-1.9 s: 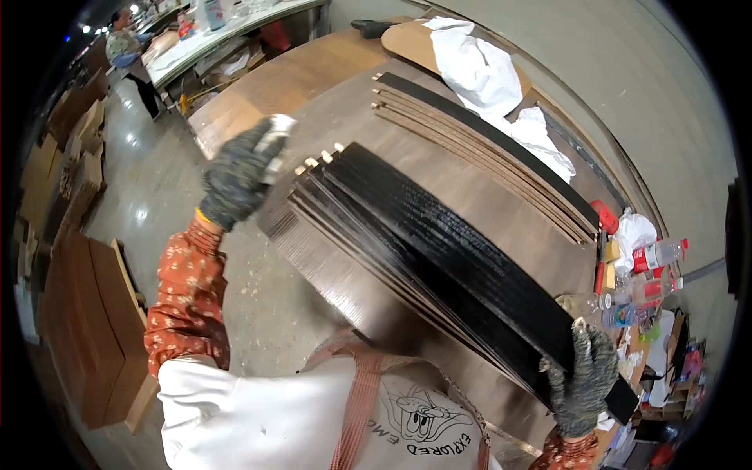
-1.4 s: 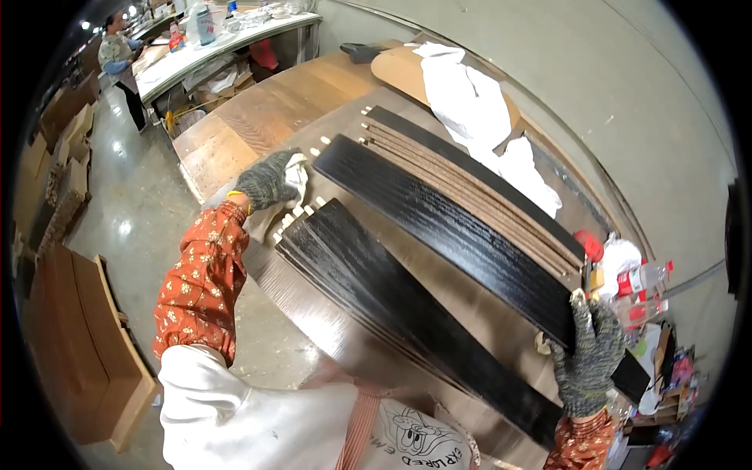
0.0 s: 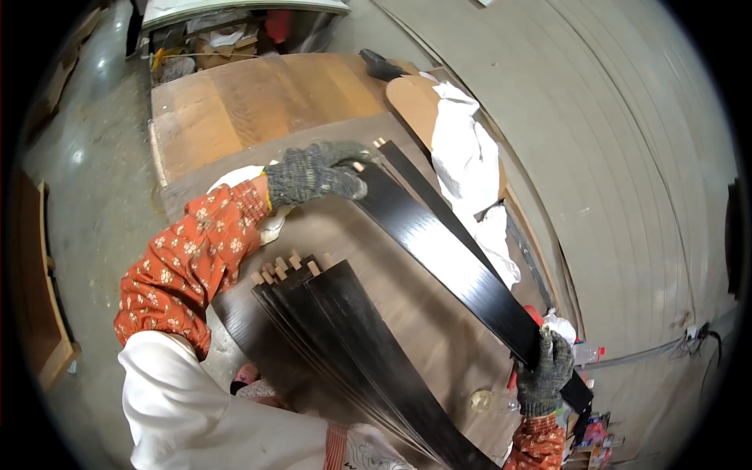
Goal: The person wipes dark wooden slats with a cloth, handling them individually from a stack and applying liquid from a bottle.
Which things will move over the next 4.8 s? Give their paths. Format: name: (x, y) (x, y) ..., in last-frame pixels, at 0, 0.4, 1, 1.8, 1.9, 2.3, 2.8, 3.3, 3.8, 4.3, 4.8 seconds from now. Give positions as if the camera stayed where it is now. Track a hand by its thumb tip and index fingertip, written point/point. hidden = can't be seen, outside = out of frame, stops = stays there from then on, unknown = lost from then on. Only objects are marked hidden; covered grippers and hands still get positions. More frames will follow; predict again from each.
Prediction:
dark wooden slat: (464, 270) (461, 262) (439, 271) (436, 274) (435, 270) (487, 277) (508, 246) (486, 247) (463, 245) (478, 249) (478, 249)
dark wooden slat: (399, 376) (399, 376) (399, 376) (399, 376) (399, 376) (399, 376) (399, 376) (399, 376) (399, 376) (399, 376) (412, 424)
off-white wiping cloth: (268, 221) (268, 221) (295, 189) (240, 177) (239, 174) (285, 206) stops
left hand: (365, 180)/(376, 162) (339, 158)/(352, 143) (309, 158)/(297, 135) (245, 134)/(252, 129) (244, 130)/(254, 131) (307, 145)/(321, 100) (427, 188)/(463, 178) (444, 217)/(456, 196) (423, 223)/(441, 200) (422, 278)/(456, 262) (342, 394)/(409, 355)
right hand: (520, 355)/(546, 326) (520, 349)/(542, 318) (488, 321)/(503, 289) (490, 303)/(497, 273) (487, 300)/(501, 270) (490, 291)/(503, 260) (551, 322)/(560, 303) (513, 289)/(519, 256) (483, 298)/(496, 265) (531, 356)/(548, 330) outside/(544, 460)

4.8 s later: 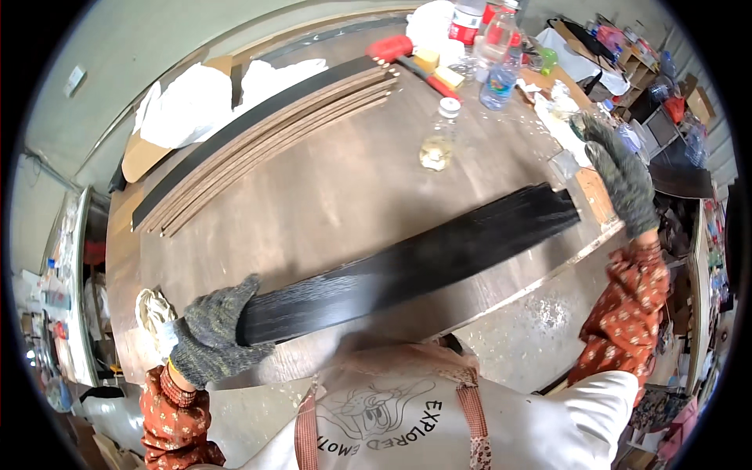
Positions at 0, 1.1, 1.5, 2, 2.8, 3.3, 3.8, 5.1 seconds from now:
dark wooden slat: (405, 268) (429, 243) stops
off-white wiping cloth: (154, 320) (154, 320) (154, 320) (151, 326) (259, 302) (131, 411) (125, 385) (480, 184)
left hand: (267, 352)/(251, 277) (173, 321)/(156, 293) (167, 338)/(142, 334) (172, 320)/(151, 317) (276, 304)/(256, 279) (141, 384)/(131, 375) (134, 362)/(128, 352) (299, 335)/(268, 293)
right hand: (589, 158)/(583, 128) (570, 160)/(568, 140) (555, 209)/(563, 158) (472, 285)/(455, 206) (458, 261)/(446, 197) (450, 260)/(437, 194) (447, 274)/(439, 195) (493, 223)/(487, 195)

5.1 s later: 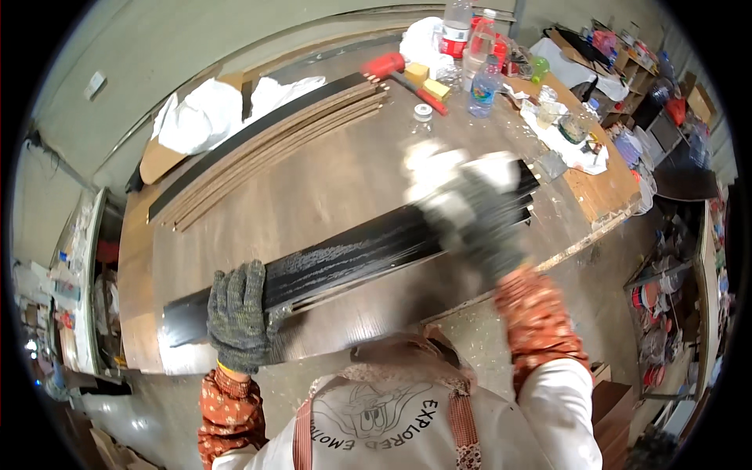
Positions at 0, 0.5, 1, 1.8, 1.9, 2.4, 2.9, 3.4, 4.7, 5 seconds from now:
dark wooden slat: (358, 247) (358, 247) (358, 247) (358, 247) (358, 247) (353, 251) (347, 263) (324, 276) (292, 272) (310, 271)
off-white wiping cloth: (447, 176) (334, 222) (553, 158) stops
small metal scraper blade: hidden hidden (526, 220) (505, 270) (507, 283) hidden hidden hidden hidden hidden
left hand: (284, 305)/(259, 262) (306, 300)/(270, 247) (314, 297)/(282, 244) (382, 269)/(376, 212) (373, 274)/(361, 215) (230, 340)/(205, 282) (210, 338)/(187, 287) (204, 337)/(178, 288) (179, 326)/(170, 284) (198, 338)/(166, 288)
right hand: (461, 212)/(451, 184) (342, 269)/(329, 231) (560, 150)/(563, 132) (519, 291)/(509, 271) (526, 292)/(512, 279) (523, 209)/(513, 185) (342, 275)/(336, 263) (383, 239)/(384, 229) (212, 308)/(210, 300) (566, 179)/(572, 185)

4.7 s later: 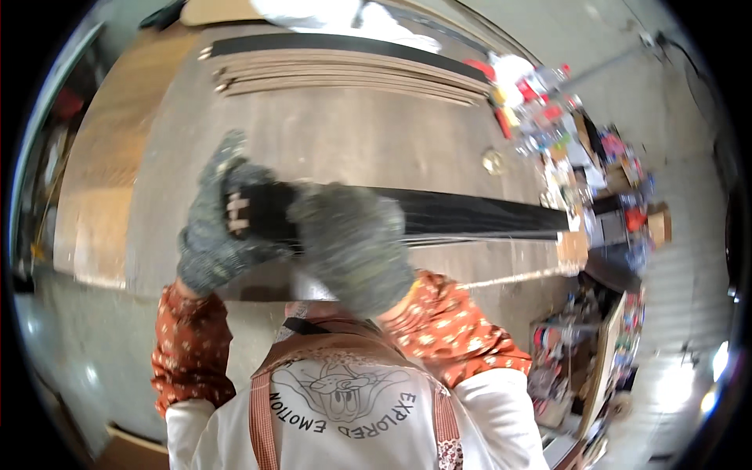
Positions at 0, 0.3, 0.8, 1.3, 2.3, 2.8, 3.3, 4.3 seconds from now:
dark wooden slat: (411, 211) (432, 218) (466, 212) (466, 212) (466, 212) (409, 195) (411, 204) (399, 218)
off-white wiping cloth: (552, 194) (552, 194) (552, 194) (575, 217) (248, 151) (329, 200) (256, 192) (287, 147)
left hand: (260, 230)/(251, 157) (300, 256)/(280, 162) (429, 245)/(438, 191) (477, 236)/(499, 200) (296, 167)/(263, 158) (337, 233)/(323, 191) (266, 224)/(263, 175) (398, 152)/(385, 94)
right hand: (327, 218)/(335, 206) (571, 234)/(571, 239) (570, 241)/(569, 244) (569, 219)/(575, 215) (534, 207)/(536, 198) (495, 247)/(497, 195) (523, 250)/(515, 206) (495, 252)/(498, 205)

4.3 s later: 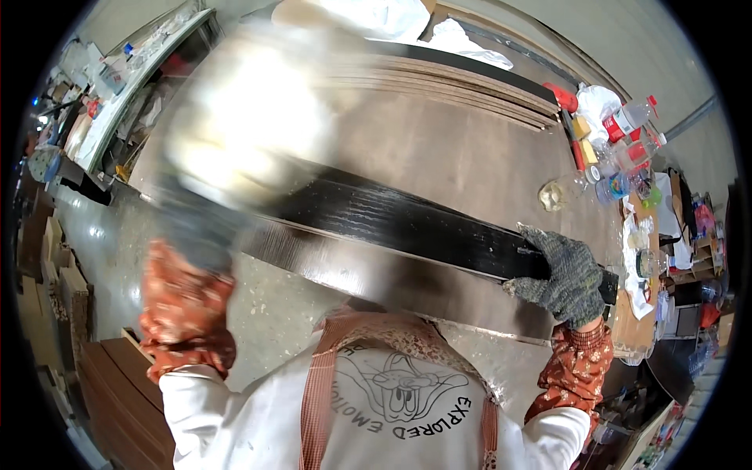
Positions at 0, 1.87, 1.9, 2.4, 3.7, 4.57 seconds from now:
dark wooden slat: (405, 220) (408, 209) (404, 206) (394, 214) (407, 221) (443, 227)
off-white wiping cloth: (253, 117) (238, 168) (243, 166) (251, 190) (222, 181) (255, 178)
left hand: (268, 106)/(256, 63) (239, 195)/(251, 148) (246, 192)/(257, 152) (251, 189)/(264, 160) (229, 194)/(236, 162) (257, 186)/(254, 162)
right hand: (509, 288)/(525, 230) (611, 266)/(615, 260) (607, 269)/(611, 267) (470, 230)/(474, 231) (608, 280)/(611, 279) (291, 199)/(297, 185)

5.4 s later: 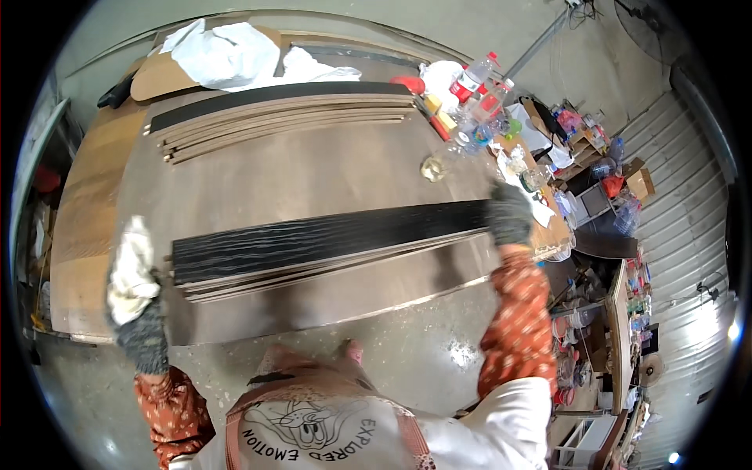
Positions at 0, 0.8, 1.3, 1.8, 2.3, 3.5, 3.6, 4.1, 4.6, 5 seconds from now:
dark wooden slat: (347, 230) (377, 224) (427, 218) (422, 225) (424, 233) (456, 221) (457, 221) (480, 217) stops
off-white wiping cloth: (133, 270) (262, 233) (427, 217) (451, 223) (412, 230) (431, 220) (430, 222) (489, 208) (457, 195) (413, 406)
small metal scraper blade: hidden hidden (522, 215) (513, 220) (506, 211) (485, 212) (487, 214) (485, 216) (483, 218) hidden
small clear bottle of yellowish liquid: (441, 161) (441, 161) (441, 161) (441, 161) (441, 161) (441, 161) (441, 161) (441, 161) (441, 161) (426, 153)
left hand: (174, 266)/(171, 255) (265, 252)/(255, 220) (423, 228)/(426, 197) (450, 228)/(448, 208) (412, 237)/(416, 210) (433, 227)/(431, 204) (433, 225)/(431, 204) (501, 220)/(494, 200) (475, 215)/(445, 196) (406, 426)/(383, 413)
right hand: (489, 205)/(491, 205) (505, 217)/(503, 210) (531, 227)/(528, 214) (527, 228)/(518, 211) (522, 214)/(517, 209) (497, 215)/(491, 207) (503, 212)/(497, 206) (481, 209)/(473, 197) (447, 180)/(447, 137) (405, 163)/(411, 125)

